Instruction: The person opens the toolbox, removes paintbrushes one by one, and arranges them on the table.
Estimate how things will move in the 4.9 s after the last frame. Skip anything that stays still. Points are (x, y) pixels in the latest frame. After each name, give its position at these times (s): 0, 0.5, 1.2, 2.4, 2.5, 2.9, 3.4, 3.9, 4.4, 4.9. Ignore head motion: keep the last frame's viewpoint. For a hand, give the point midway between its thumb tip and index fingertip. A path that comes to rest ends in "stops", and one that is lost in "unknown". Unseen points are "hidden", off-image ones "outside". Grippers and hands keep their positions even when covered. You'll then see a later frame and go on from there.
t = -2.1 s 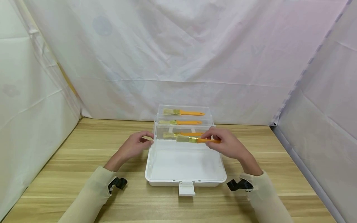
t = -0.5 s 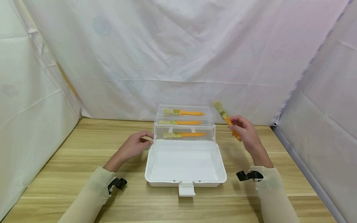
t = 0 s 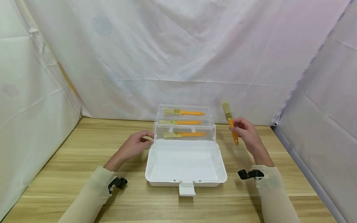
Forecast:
orange-handled paintbrush: (230, 123) (230, 128) (232, 135) (233, 140) stops
right hand: (233, 126) (233, 130) (234, 136) (236, 142) stops

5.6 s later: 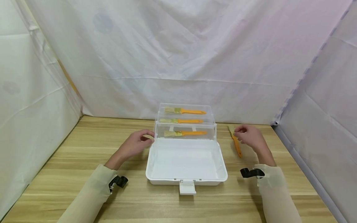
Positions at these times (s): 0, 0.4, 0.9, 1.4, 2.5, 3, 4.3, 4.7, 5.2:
orange-handled paintbrush: (185, 133) (185, 133) (185, 133) (185, 133) (185, 133) (185, 133) (188, 144) (188, 146) (190, 147)
right hand: (236, 133) (229, 130) (223, 131) (215, 134) (203, 135) (199, 136) (196, 144) (195, 147) (194, 148)

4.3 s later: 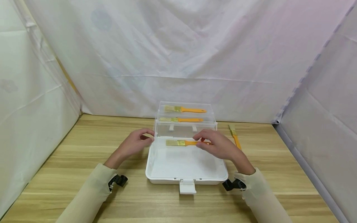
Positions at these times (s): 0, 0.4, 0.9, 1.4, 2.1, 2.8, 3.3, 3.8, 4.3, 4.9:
orange-handled paintbrush: (189, 143) (189, 145) (190, 146) (192, 144) (200, 138) (226, 121) (241, 126) (245, 133) (246, 137) (247, 137)
right hand: (196, 143) (195, 146) (194, 147) (195, 147) (202, 140) (227, 122) (241, 125) (246, 131) (247, 134) (248, 136)

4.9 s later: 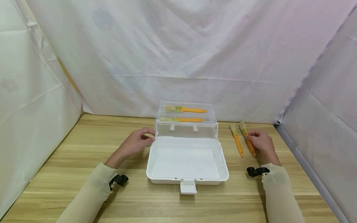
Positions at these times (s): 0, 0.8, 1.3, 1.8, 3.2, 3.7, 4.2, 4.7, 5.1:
orange-handled paintbrush: (248, 138) (247, 139) (247, 139) (248, 139) (243, 128) stops
right hand: (249, 137) (249, 138) (251, 139) (251, 139) (233, 126) (222, 132) (217, 136) stops

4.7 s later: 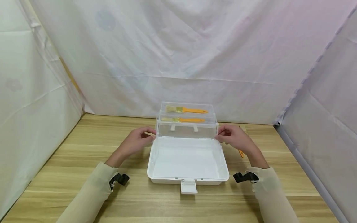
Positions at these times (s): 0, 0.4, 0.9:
left hand: (155, 136) (155, 133) (152, 114)

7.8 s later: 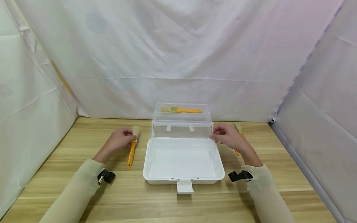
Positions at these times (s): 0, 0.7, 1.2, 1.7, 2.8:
left hand: (135, 137) (137, 138) (136, 140) (135, 140) (136, 124)

